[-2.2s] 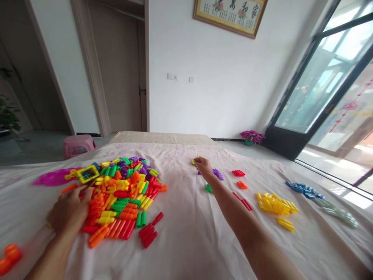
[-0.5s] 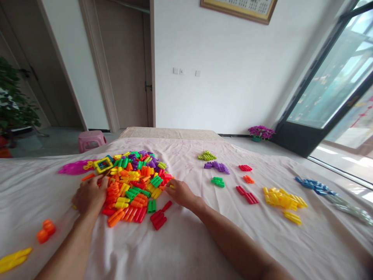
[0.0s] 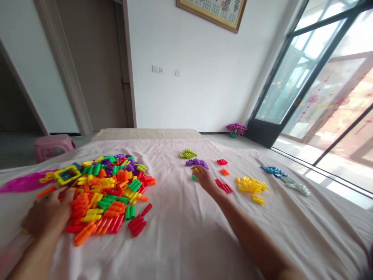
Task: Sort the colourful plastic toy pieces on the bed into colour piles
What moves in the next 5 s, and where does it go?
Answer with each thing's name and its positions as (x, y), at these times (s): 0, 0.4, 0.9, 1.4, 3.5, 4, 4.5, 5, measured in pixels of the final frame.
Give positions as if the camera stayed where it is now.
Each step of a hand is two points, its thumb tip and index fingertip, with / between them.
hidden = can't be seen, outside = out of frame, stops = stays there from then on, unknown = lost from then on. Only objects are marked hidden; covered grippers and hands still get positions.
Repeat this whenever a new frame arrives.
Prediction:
yellow double-tube piece: (196, 169) (253, 178) (269, 205) stops
yellow double-tube piece: (133, 198) (133, 198) (133, 198) (134, 199) (229, 173) (256, 190) (249, 197) (249, 197)
right hand: (195, 171)/(192, 170) (252, 177)/(252, 175) (179, 185)/(174, 185) (139, 203)/(125, 193) (226, 175)/(228, 169) (253, 186)/(260, 181) (255, 184)/(261, 182) (166, 193)/(166, 187)

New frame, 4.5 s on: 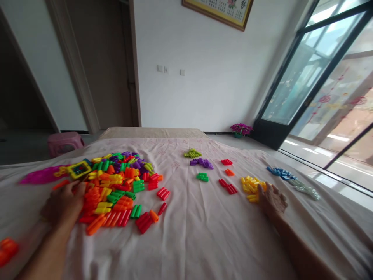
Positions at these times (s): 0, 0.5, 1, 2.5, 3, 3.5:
red triple-tube piece: (163, 194) (163, 194) (166, 187) (178, 171) (219, 162) (220, 164)
right hand: (260, 185)/(266, 184) (171, 191)/(171, 185) (165, 191)/(161, 182) (174, 172)/(176, 166) (217, 162)/(220, 156) (169, 177)/(166, 173)

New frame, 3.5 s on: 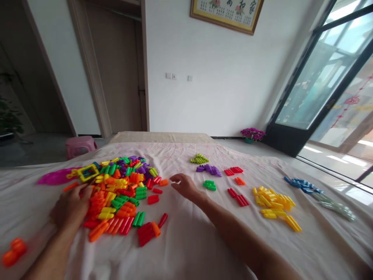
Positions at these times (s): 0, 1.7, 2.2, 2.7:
short red tube block: (153, 199) (177, 183) (229, 168) (234, 171)
right hand: (174, 184)/(171, 180) (178, 187)/(172, 180) (231, 172)/(229, 163) (203, 171)/(198, 167)

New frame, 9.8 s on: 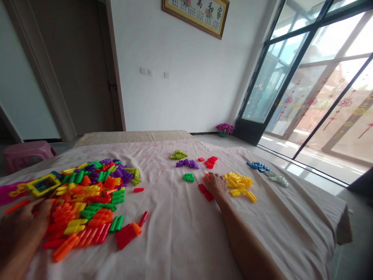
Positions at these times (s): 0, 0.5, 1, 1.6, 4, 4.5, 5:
short red single tube: (138, 190) (138, 190) (138, 190) hidden (159, 176) (212, 159) hidden
right hand: (206, 175)/(208, 174) (199, 176)/(198, 170) (141, 199)/(133, 192) (117, 209)/(116, 201) (161, 176)/(158, 172) (212, 158)/(213, 159) (187, 159)/(186, 157)

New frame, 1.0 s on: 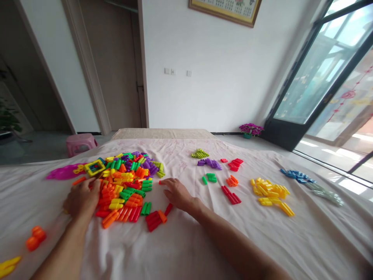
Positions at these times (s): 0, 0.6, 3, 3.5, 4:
short red single tube: (161, 183) hidden (182, 172) (237, 161) hidden
right hand: (166, 191)/(159, 184) (146, 197)/(146, 190) (184, 173)/(182, 169) (237, 161)/(238, 162) (211, 159)/(209, 157)

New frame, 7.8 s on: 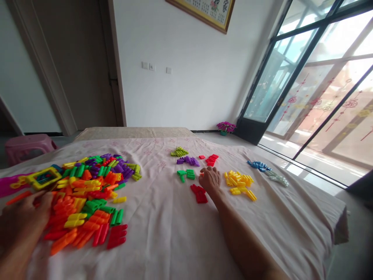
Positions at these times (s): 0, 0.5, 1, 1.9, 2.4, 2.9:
yellow single tube: (119, 200) (119, 200) (119, 200) (149, 183) (223, 176) (226, 181)
right hand: (201, 175)/(201, 172) (201, 174)/(199, 172) (133, 204)/(124, 199) (153, 187)/(149, 184) (225, 179)/(223, 175) (225, 178)/(221, 176)

